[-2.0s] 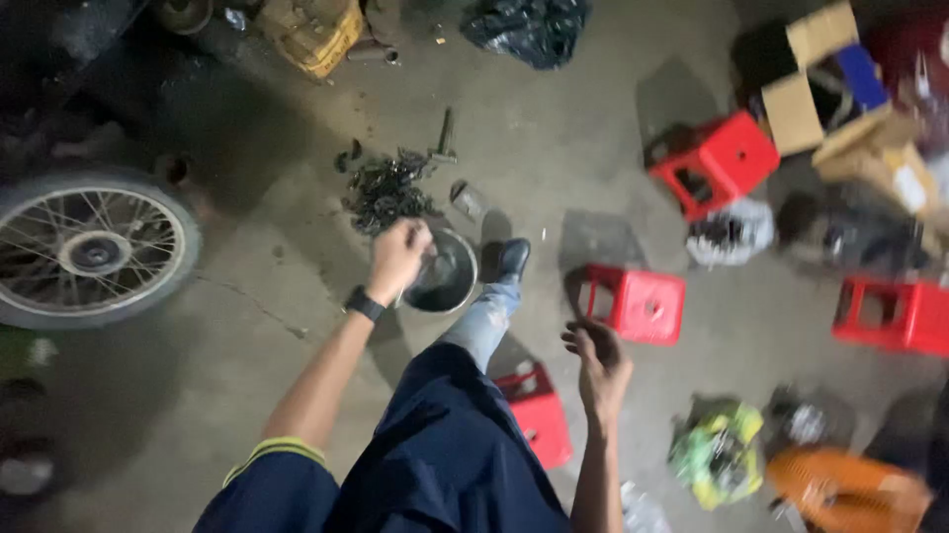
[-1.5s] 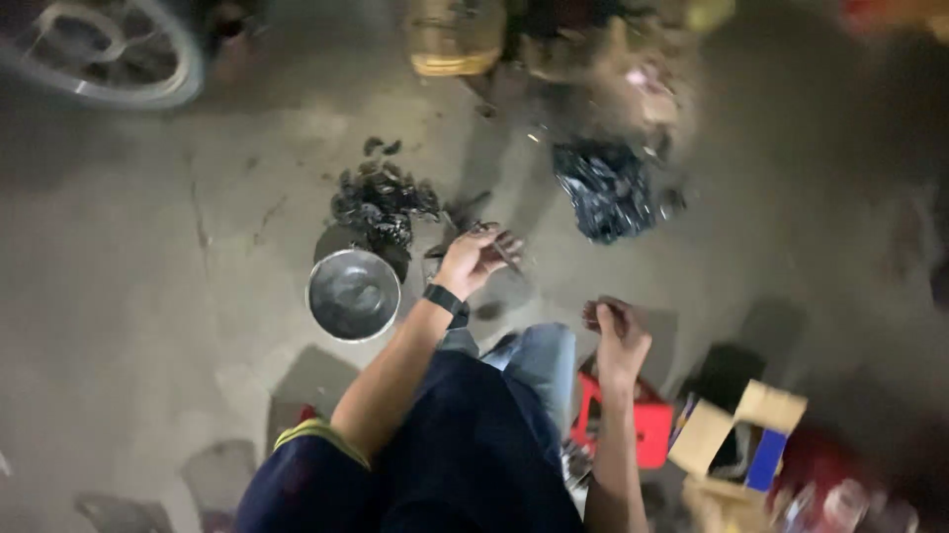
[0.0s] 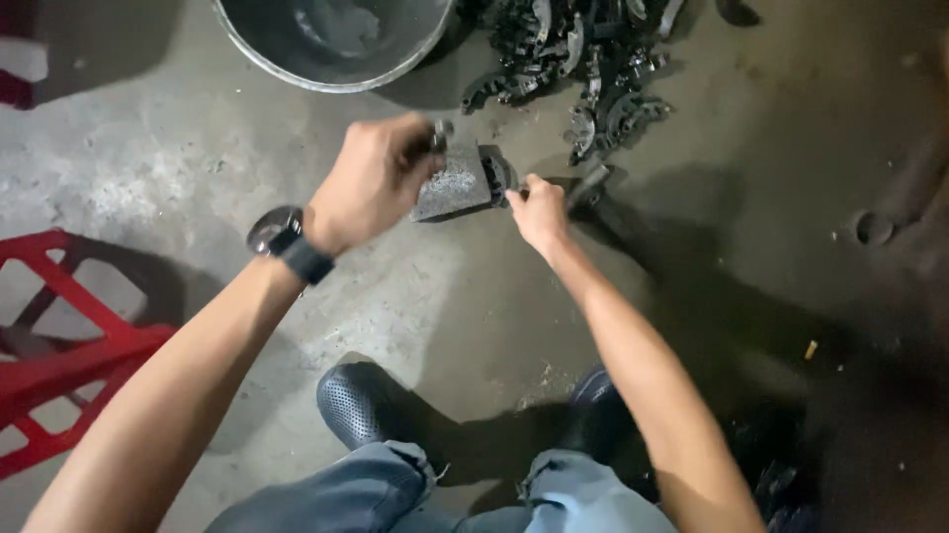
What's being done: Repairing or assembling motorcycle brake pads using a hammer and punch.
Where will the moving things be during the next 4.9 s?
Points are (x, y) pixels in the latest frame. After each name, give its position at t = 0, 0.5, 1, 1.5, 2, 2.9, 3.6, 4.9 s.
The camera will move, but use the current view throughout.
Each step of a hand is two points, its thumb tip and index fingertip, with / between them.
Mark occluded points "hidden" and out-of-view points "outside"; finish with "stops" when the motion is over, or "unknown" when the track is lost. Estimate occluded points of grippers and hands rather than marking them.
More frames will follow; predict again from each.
metal hammer: (601, 204) (601, 204) (617, 214) (587, 218) (585, 219) (586, 218) (587, 219) (612, 137)
steel chisel punch: (437, 139) (452, 183) (532, 147) (557, 137) (560, 144) (564, 146) (566, 148) (567, 155)
curved brake shoe: (500, 178) (513, 188) (532, 198) stops
left hand: (429, 148)/(430, 147) (450, 200)/(443, 187) (527, 148)/(524, 145) (555, 150)/(555, 128) (551, 151)/(552, 139) (555, 154)/(553, 147) (555, 155)/(555, 147) (557, 169)/(560, 159)
right hand: (507, 192)/(518, 183) (511, 192)/(518, 186) (629, 251)/(648, 223) (598, 246)/(613, 222) (599, 245)/(612, 223) (600, 245)/(613, 223) (604, 244)/(616, 219) (621, 163)/(639, 118)

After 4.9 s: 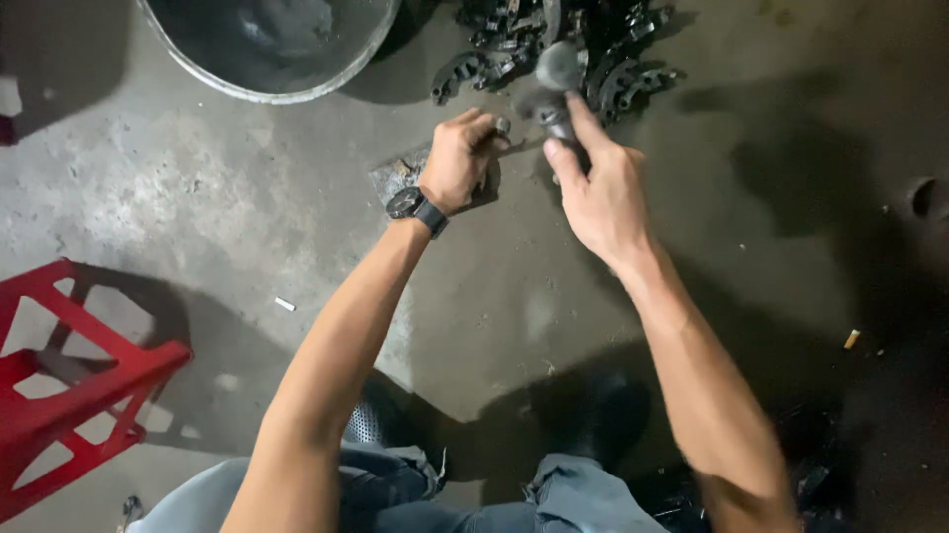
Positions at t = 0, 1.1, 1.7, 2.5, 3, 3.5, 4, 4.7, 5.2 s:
metal hammer: (556, 107) (567, 140) (549, 143) (620, 222) (593, 223) hidden hidden (619, 224) (619, 224)
steel chisel punch: (498, 132) (500, 132) (498, 148) (491, 269) (491, 269) (491, 269) (491, 269) (517, 259) (478, 267)
curved brake shoe: (488, 181) hidden hidden (461, 157) (479, 190) (459, 247) (400, 290) (564, 217) (556, 193)
left hand: (498, 146)/(501, 135) (497, 146)/(501, 131) (496, 158)/(503, 143) (482, 204)/(489, 181) (476, 185)/(479, 171) (438, 291)/(402, 263) (398, 319)/(349, 273) (493, 271)/(497, 245) (458, 289)/(465, 282)
right hand: (553, 143)/(574, 85) (555, 174)/(576, 126) (543, 176)/(564, 126) (616, 246)/(636, 223) (589, 240)/(608, 227) (544, 245)/(548, 209) (506, 263)/(493, 224) (576, 229)/(587, 203) (567, 202)/(578, 182)

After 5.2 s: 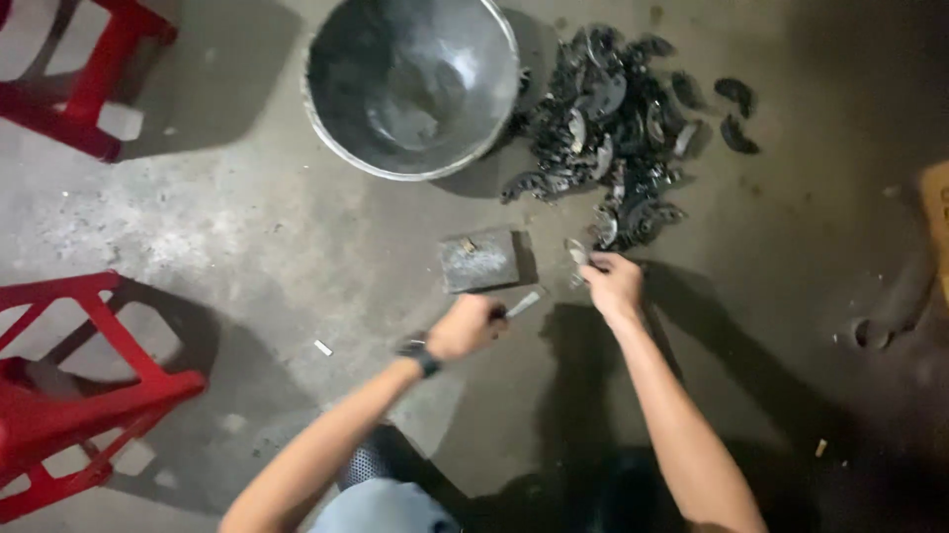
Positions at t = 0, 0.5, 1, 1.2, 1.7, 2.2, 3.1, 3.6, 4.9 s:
metal hammer: (639, 281) (639, 281) (627, 275) (643, 271) (651, 239) (641, 216) (635, 240) (638, 236) (615, 245)
steel chisel punch: (516, 308) (548, 190) (562, 214) (571, 213) (575, 216) (573, 222) (575, 223) (573, 225) (569, 215)
curved brake shoe: (580, 259) (529, 254) stops
left hand: (497, 325)/(502, 320) (538, 213)/(539, 201) (548, 225)/(550, 220) (554, 225)/(561, 217) (566, 230)/(564, 219) (560, 233)/(571, 225) (552, 236)/(561, 228) (551, 239)/(563, 230) (545, 230)/(551, 222)
right hand: (584, 269)/(593, 255) (575, 259)/(578, 245) (618, 299)/(635, 279) (624, 288)/(633, 271) (626, 264)/(628, 240) (628, 240)/(641, 207) (614, 262)/(623, 234) (616, 259)/(625, 232) (598, 263)/(610, 240)

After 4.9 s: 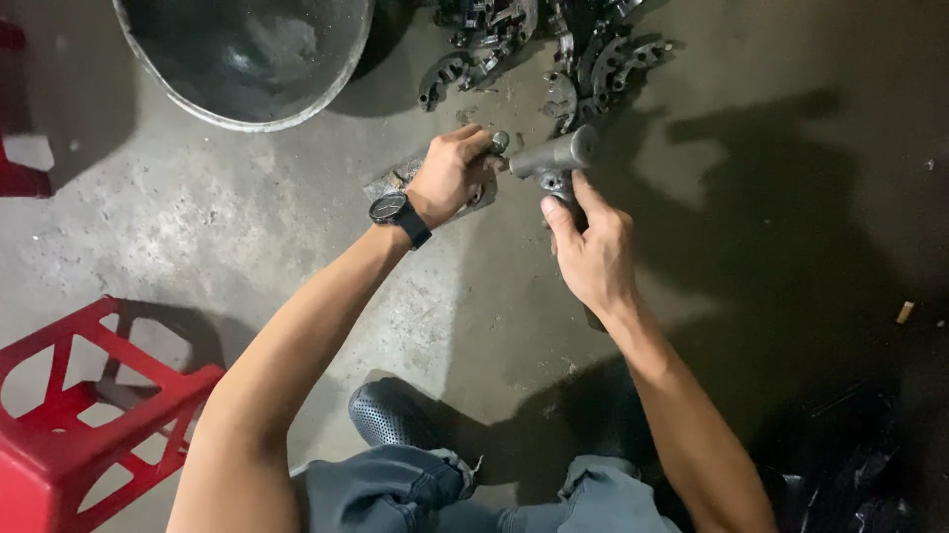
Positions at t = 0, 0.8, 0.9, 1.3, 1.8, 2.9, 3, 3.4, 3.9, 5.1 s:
metal hammer: (558, 178) (585, 124) (558, 141) (559, 166) (556, 174) (642, 210) (670, 225) stops
steel chisel punch: (497, 147) (515, 137) (506, 149) (497, 159) (506, 164) (497, 221) stops
curved brake shoe: (480, 192) (480, 192) (480, 192) (480, 192) (480, 192) (468, 157) (497, 169) (488, 180) (383, 106) outside
left hand: (490, 163)/(493, 151) (504, 156)/(508, 147) (498, 164)/(504, 151) (484, 177)/(494, 165) (490, 175)/(500, 166) (483, 203)/(497, 175) (489, 186)/(497, 162) (468, 193)/(482, 173) (384, 124)/(380, 124) (369, 179)/(360, 175)
right hand: (547, 202)/(566, 162) (565, 158)/(574, 125) (563, 162)/(568, 128) (552, 190)/(563, 150) (548, 202)/(567, 161) (625, 228)/(644, 207) (590, 234)/(596, 213) (551, 252)/(550, 234) (546, 259)/(548, 238) (570, 254)/(573, 236)

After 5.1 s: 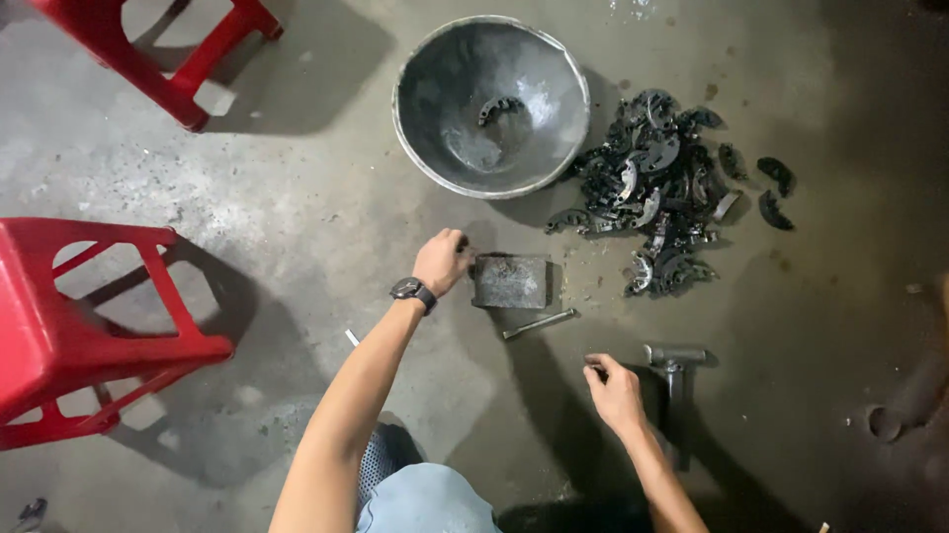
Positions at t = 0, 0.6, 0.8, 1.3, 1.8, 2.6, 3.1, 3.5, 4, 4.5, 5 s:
metal hammer: (675, 378) (679, 364) (680, 369) (652, 332) (654, 339) (645, 339) (540, 255) (531, 248) (523, 278) (535, 255) (558, 234)
curved brake shoe: hidden hidden hidden (578, 228) (586, 270) (505, 276) (515, 282) (514, 286) (502, 285) (510, 287) (513, 282)
left hand: (467, 249)/(459, 243) (528, 268)/(526, 253) (543, 256)/(538, 251) (581, 239)/(579, 233) (563, 284)/(572, 281) (490, 294)/(495, 274) (504, 289)/(492, 277) (503, 294)/(491, 286) (501, 301)/(492, 289) (501, 298)/(487, 292) (502, 297)/(486, 294)
right hand: (587, 368)/(590, 357) (662, 366)/(676, 357) (669, 386)/(694, 381) (643, 349)/(662, 343) (643, 358)/(665, 353) (635, 360)/(638, 366) (530, 276)/(544, 271) (519, 268)/(533, 265) (524, 298)/(543, 299) (532, 281)/(546, 286) (546, 261)/(556, 261)

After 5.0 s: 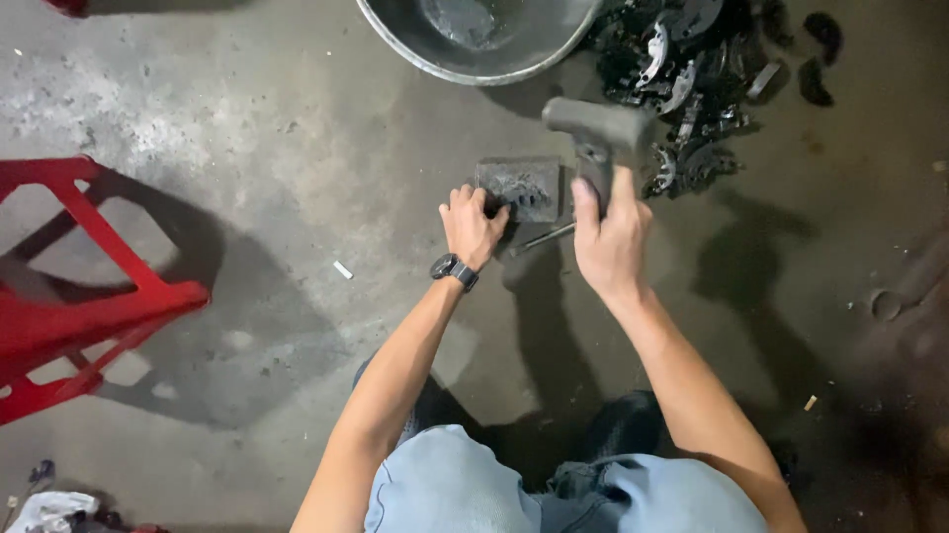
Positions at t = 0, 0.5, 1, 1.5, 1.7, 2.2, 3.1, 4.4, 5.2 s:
metal hammer: (598, 145) (629, 192) (605, 222) (589, 251) (599, 253) (569, 210) (594, 230) (631, 259) (615, 250)
steel chisel punch: (543, 238) (543, 238) (543, 238) (543, 238) (543, 238) (543, 238) (543, 238) (543, 238) (577, 205)
curved brake shoe: (517, 194) (533, 184) (548, 201) (555, 196) (535, 192) (506, 196) (508, 198) (572, 202) (594, 196)
left hand: (505, 212)/(486, 209) (501, 220)/(500, 153) (509, 236)/(521, 163) (523, 213)/(535, 184) (522, 194)/(517, 180) (491, 232)/(488, 209) (493, 220)/(486, 209) (480, 240)/(490, 169) (575, 238)/(589, 202)
right hand: (581, 181)/(590, 179) (616, 222)/(623, 242) (600, 241)/(614, 246) (585, 275)/(597, 281) (598, 275)/(603, 280) (565, 239)/(573, 245) (582, 247)/(593, 243) (553, 206)/(559, 194) (612, 274)/(638, 255)

